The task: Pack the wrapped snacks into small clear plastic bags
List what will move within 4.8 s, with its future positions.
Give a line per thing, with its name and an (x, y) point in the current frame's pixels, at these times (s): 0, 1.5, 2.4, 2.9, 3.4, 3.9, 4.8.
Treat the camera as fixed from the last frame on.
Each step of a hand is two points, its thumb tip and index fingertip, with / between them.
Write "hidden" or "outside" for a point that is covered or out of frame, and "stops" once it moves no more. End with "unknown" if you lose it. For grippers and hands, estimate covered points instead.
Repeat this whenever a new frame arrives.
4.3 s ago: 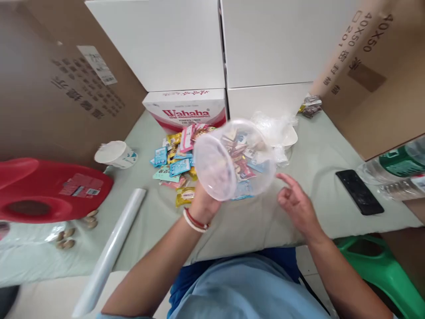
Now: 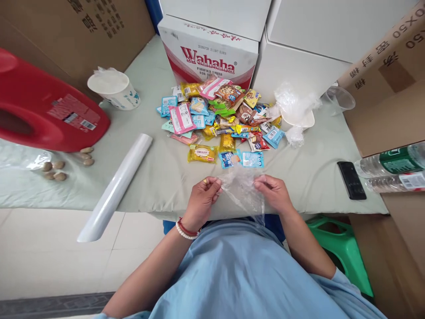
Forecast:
clear plastic wrap sheet: (242, 189) (249, 186) (243, 203) stops
light blue snack packet: (252, 159) (252, 159) (252, 159) (256, 166) (256, 168) (258, 172) (295, 147)
left hand: (225, 180)/(219, 184) (226, 184)/(226, 169) (225, 187)/(226, 169) stops
right hand: (253, 183)/(252, 187) (264, 171)/(258, 171) (261, 174)/(261, 173) (262, 160)/(266, 160) (252, 161)/(252, 155) (262, 163)/(252, 158) (299, 151)/(305, 151)

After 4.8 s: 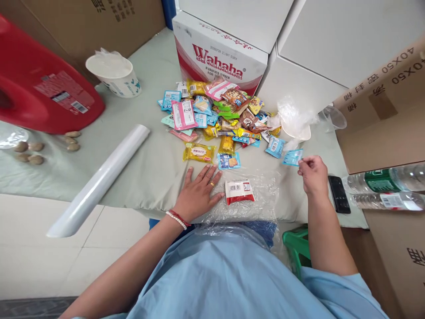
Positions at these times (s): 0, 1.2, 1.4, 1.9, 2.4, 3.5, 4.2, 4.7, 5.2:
clear plastic wrap sheet: (244, 209) (244, 209) (244, 209) (246, 208) (255, 199) (268, 184) (245, 187) (239, 191) (258, 194)
red and white snack packet: (239, 191) (239, 191) (239, 191) (239, 191) (239, 191) hidden hidden (234, 204) hidden
light blue snack packet: (292, 158) (241, 194) (235, 196) (242, 196) (242, 196) (247, 191) (239, 189) (240, 195) (243, 192)
left hand: (223, 193)/(222, 173) (222, 193)/(223, 173) (222, 192)/(222, 173) (189, 216)/(213, 210) (207, 200)/(208, 201) (240, 197)/(243, 192) (236, 198)/(235, 202) (209, 171)/(215, 175) (239, 189)/(237, 192)
right hand: (295, 162)/(301, 162) (246, 204)/(237, 183) (242, 206)/(234, 185) (271, 230)/(256, 215) (271, 212)/(265, 210) (267, 175)/(264, 170) (246, 198)/(236, 196) (239, 213)/(228, 202) (237, 219)/(230, 206)

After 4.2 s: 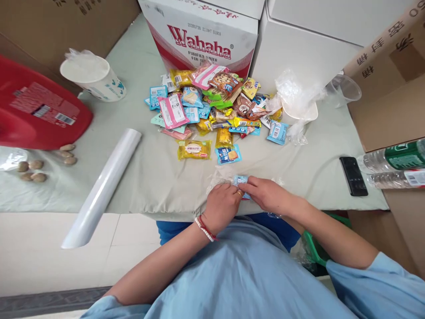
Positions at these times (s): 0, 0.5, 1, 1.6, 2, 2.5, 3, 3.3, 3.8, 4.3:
clear plastic wrap sheet: (242, 184) (238, 193) (249, 189) (253, 191) (255, 192) (260, 188) (259, 185) (255, 184) (256, 183) (250, 182)
left hand: (239, 193)/(239, 197) (206, 169)/(213, 171) (239, 185)/(238, 187) (247, 192)/(248, 186) (247, 190)/(248, 180) (244, 188)/(237, 175) (243, 187)/(236, 176) (243, 188)/(236, 176) (243, 187)/(236, 175) (243, 187)/(236, 170)
right hand: (249, 192)/(238, 191) (242, 208)/(231, 198) (241, 215)/(233, 202) (265, 188)/(267, 182) (259, 181)/(260, 182) (284, 192)/(284, 182) (277, 186)/(279, 170) (261, 214)/(257, 195) (278, 177)/(277, 177) (260, 184)/(260, 187)

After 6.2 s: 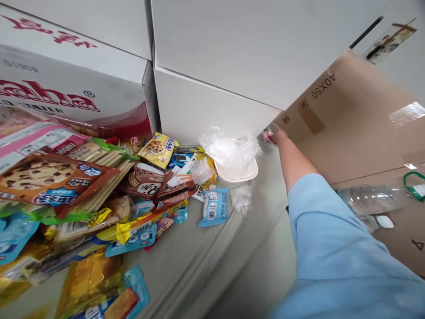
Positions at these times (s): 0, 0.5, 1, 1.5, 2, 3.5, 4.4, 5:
clear plastic wrap sheet: (242, 198) (242, 198) (240, 245) outside outside outside outside outside

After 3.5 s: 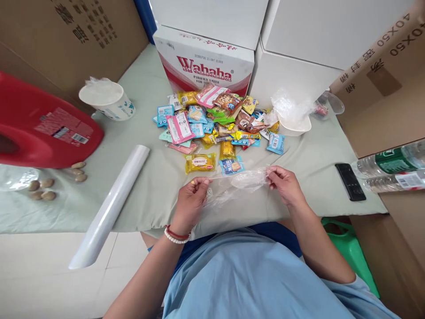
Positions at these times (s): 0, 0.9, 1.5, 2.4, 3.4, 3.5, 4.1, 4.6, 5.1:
clear plastic wrap sheet: (238, 184) (229, 198) (230, 196) (243, 193) (254, 196) stops
brown chocolate chip cookie packet: (228, 101) (228, 101) (228, 101) (228, 101) (228, 101) (228, 101) (241, 98) (249, 188) (252, 181)
left hand: (212, 179)/(210, 182) (221, 186)/(213, 178) (196, 175)/(201, 181) (235, 177)/(241, 174) (223, 197)/(223, 180) (220, 197)/(221, 180) (227, 202)/(228, 186) (227, 202)/(228, 184) (228, 205)/(227, 183)
right hand: (265, 170)/(263, 172) (246, 189)/(246, 169) (262, 192)/(263, 179) (270, 184)/(269, 169) (272, 158)/(269, 158) (264, 137)/(262, 140) (245, 106)/(242, 106) (254, 185)/(254, 176) (255, 190)/(248, 176)

